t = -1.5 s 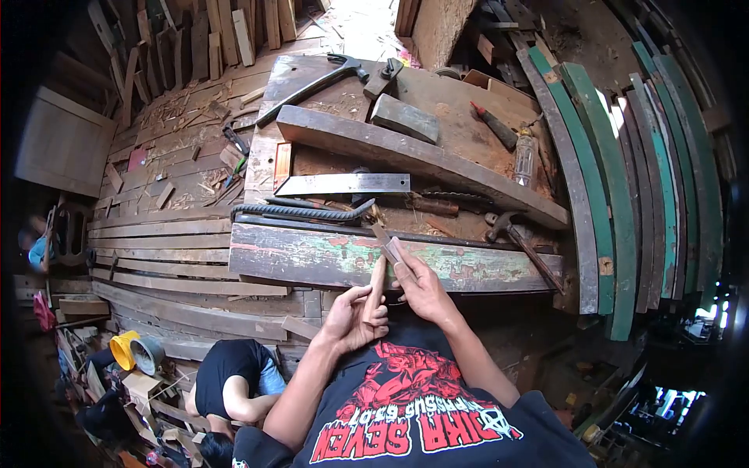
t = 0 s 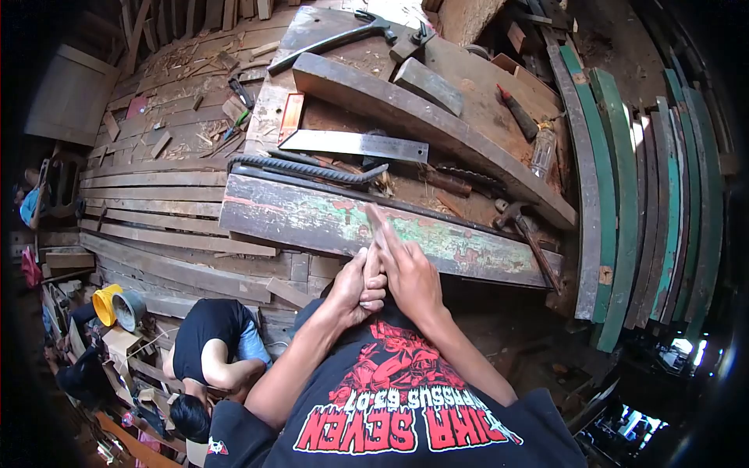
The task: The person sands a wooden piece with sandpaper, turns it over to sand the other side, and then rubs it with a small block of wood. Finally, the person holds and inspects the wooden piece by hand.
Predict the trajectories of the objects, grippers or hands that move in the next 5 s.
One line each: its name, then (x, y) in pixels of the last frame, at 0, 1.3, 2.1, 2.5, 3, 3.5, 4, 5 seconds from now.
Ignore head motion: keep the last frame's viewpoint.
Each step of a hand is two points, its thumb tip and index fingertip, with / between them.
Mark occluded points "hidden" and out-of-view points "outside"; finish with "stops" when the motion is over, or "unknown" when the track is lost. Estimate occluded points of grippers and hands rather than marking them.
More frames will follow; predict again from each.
pointed wooden peg: (371, 267) (370, 266) (376, 251) (374, 265) (371, 273) (371, 271) (367, 268) (365, 267)
wood block wrapped in sandpaper: (382, 232) (381, 258) (368, 257) (380, 228) (374, 244) (379, 250) (370, 254) (375, 237)
left hand: (364, 247)/(381, 263) (363, 251)/(379, 264) (366, 251)/(380, 264) (363, 253)/(380, 268) (361, 253)/(374, 272) (361, 256)/(371, 279) (355, 253)/(370, 270) (356, 250)/(373, 273)
right hand: (387, 259)/(389, 227) (391, 279)/(382, 249) (381, 280)/(370, 248) (389, 256)/(383, 225) (390, 266)/(378, 236) (395, 272)/(382, 243) (383, 277)/(374, 248) (386, 263)/(381, 233)

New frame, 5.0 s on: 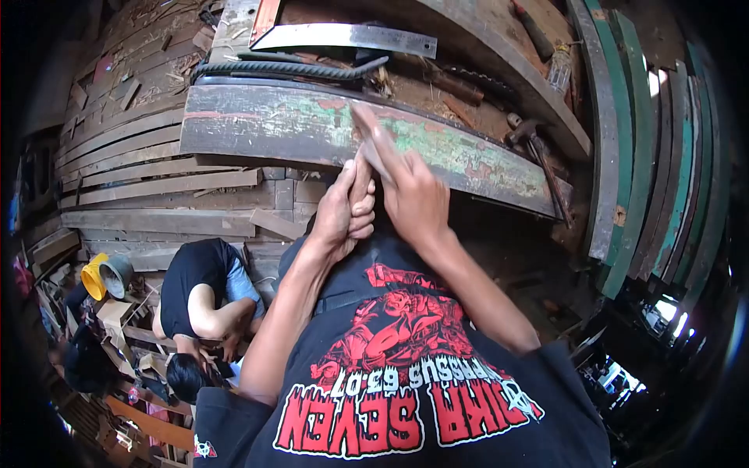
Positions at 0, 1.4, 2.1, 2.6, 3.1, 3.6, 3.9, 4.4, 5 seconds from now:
pointed wooden peg: (360, 179) (361, 179) (360, 180) (358, 175) (363, 176) (364, 178) (366, 165) (424, 150) (642, 168)
wood block wrapped in sandpaper: (373, 140) (371, 141) (372, 157) (375, 153) (376, 146) (369, 133) (497, 126) (539, 144) (553, 159)
left hand: (349, 159)/(371, 187) (351, 154)/(370, 186) (351, 154)/(372, 186) (349, 152)/(368, 187) (351, 151)/(370, 188) (354, 151)/(374, 187) (353, 152)/(374, 186) (411, 146)/(433, 172) (649, 203)/(632, 160)
right hand: (387, 174)/(381, 135) (383, 175)/(378, 135) (384, 188)/(378, 144) (389, 183)/(380, 144) (387, 182)/(382, 138) (384, 168)/(380, 132) (494, 133)/(498, 114) (542, 154)/(528, 147) (560, 164)/(549, 159)

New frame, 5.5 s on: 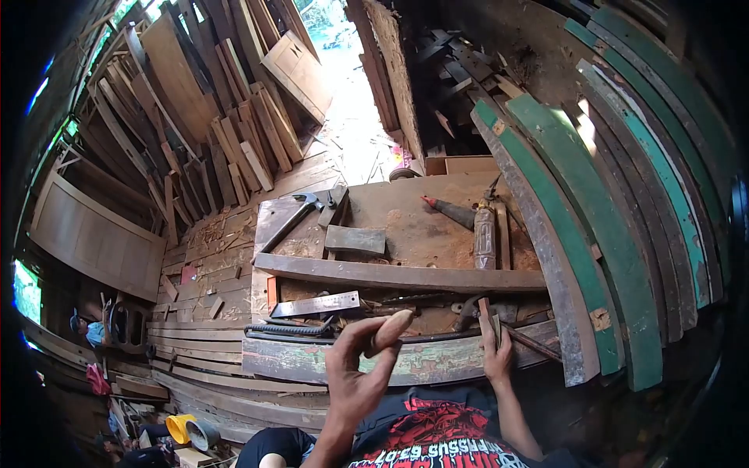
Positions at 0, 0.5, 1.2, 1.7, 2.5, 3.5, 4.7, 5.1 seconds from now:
pointed wooden peg: (391, 329) (368, 335) (323, 333) (310, 350) (334, 346) (331, 358) (381, 351) (393, 341)
wood block wrapped in sandpaper: (489, 324) (488, 325) (500, 329) (507, 331) (508, 331) (471, 352) (488, 350) (488, 350)
left hand: (400, 346)/(385, 321) (377, 339)/(359, 312) (349, 343)/(323, 317) (280, 359)/(290, 305) (314, 301)/(338, 340) (300, 296)/(305, 298) (342, 325)/(343, 325) (355, 334)/(370, 323)
right hand: (491, 330)/(490, 326) (490, 331)/(490, 326) (500, 336)/(499, 328) (507, 339)/(509, 331) (511, 338)/(508, 334) (478, 354)/(489, 351) (410, 356)/(406, 338) (419, 343)/(416, 338)

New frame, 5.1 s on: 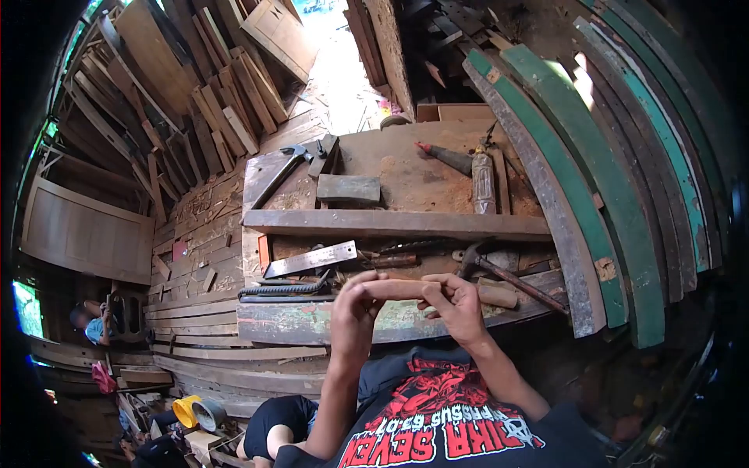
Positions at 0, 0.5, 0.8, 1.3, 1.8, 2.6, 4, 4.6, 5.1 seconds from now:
pointed wooden peg: (398, 289) (441, 286) (449, 293) (431, 322) (426, 284) (438, 297) (438, 297) (448, 301) (432, 303)
left hand: (357, 284)/(372, 271) (432, 310)/(438, 312) (386, 291)/(397, 295) (414, 288)/(423, 286) (381, 283)/(383, 275) (426, 294)/(431, 315) (427, 292)/(434, 311) (443, 308)/(440, 308) (426, 312)/(424, 315)
right hand: (427, 290)/(421, 286) (446, 281)/(438, 270) (462, 271)/(433, 275) (435, 287)/(411, 315) (453, 284)/(447, 272) (449, 292)/(439, 286) (445, 290)/(441, 288) (462, 279)/(453, 281) (434, 289)/(426, 285)

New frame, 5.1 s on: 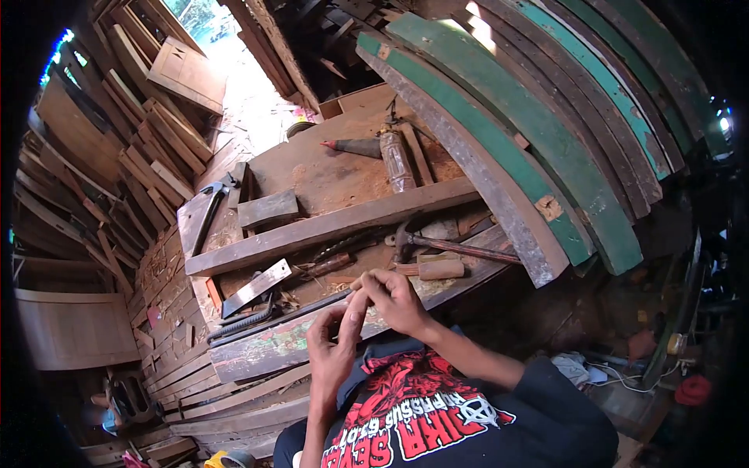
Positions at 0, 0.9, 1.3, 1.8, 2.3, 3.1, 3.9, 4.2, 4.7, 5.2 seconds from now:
pointed wooden peg: (362, 300) (324, 318) (324, 340) (321, 350) (320, 348) (318, 351) (325, 350) (323, 349) (324, 343) (325, 341)
wood block wrapped in sandpaper: (433, 269) (415, 255) (355, 301) (312, 303) (302, 326) (299, 341) (302, 337) (298, 334) (296, 329) (293, 327)
left hand: (355, 311)/(358, 313) (320, 322)/(329, 315) (316, 340)/(333, 337) (317, 348)/(325, 350) (319, 346)/(329, 350) (312, 342)/(328, 349) (319, 342)/(339, 348) stops
right hand: (359, 285)/(353, 283) (418, 268)/(433, 251) (365, 291)/(362, 296) (332, 302)/(333, 295) (339, 333)/(327, 311) (342, 339)/(315, 321) (338, 337)/(320, 320) (336, 333)/(319, 315) (331, 327)/(313, 307) (337, 327)/(314, 309)

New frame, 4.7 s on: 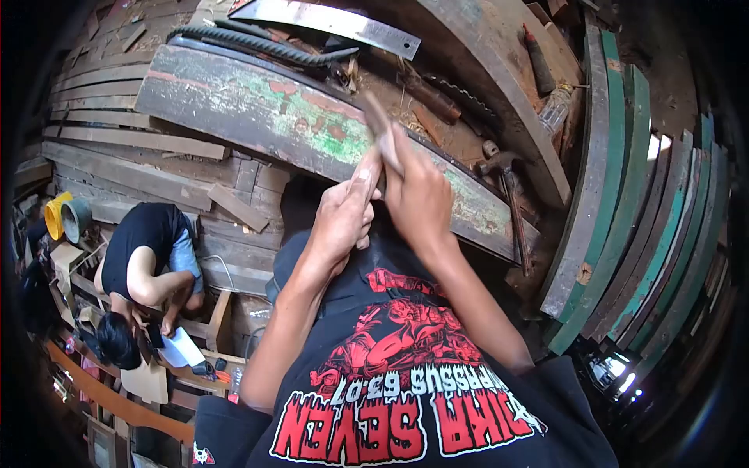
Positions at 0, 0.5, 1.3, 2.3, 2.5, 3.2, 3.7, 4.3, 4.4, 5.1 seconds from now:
wood block wrapped in sandpaper: (382, 131) (380, 123) (381, 140) (382, 133) (383, 136) (382, 124) (375, 128) (368, 164) (372, 131) (373, 127)
left hand: (362, 172)/(377, 196) (363, 171)/(377, 196) (368, 170)/(384, 194) (363, 164)/(380, 197) (365, 167)/(377, 201) (360, 163)/(376, 195) (356, 164)/(372, 197) (348, 160)/(364, 190) (349, 158)/(364, 187) (348, 152)/(358, 180)
right hand: (392, 165)/(400, 123) (397, 172)/(401, 127) (395, 170)/(399, 130) (395, 170)/(402, 124) (393, 172)/(402, 127) (395, 161)/(403, 120) (395, 166)/(395, 119) (389, 197)/(386, 154) (386, 174)/(387, 132) (387, 171)/(396, 128)

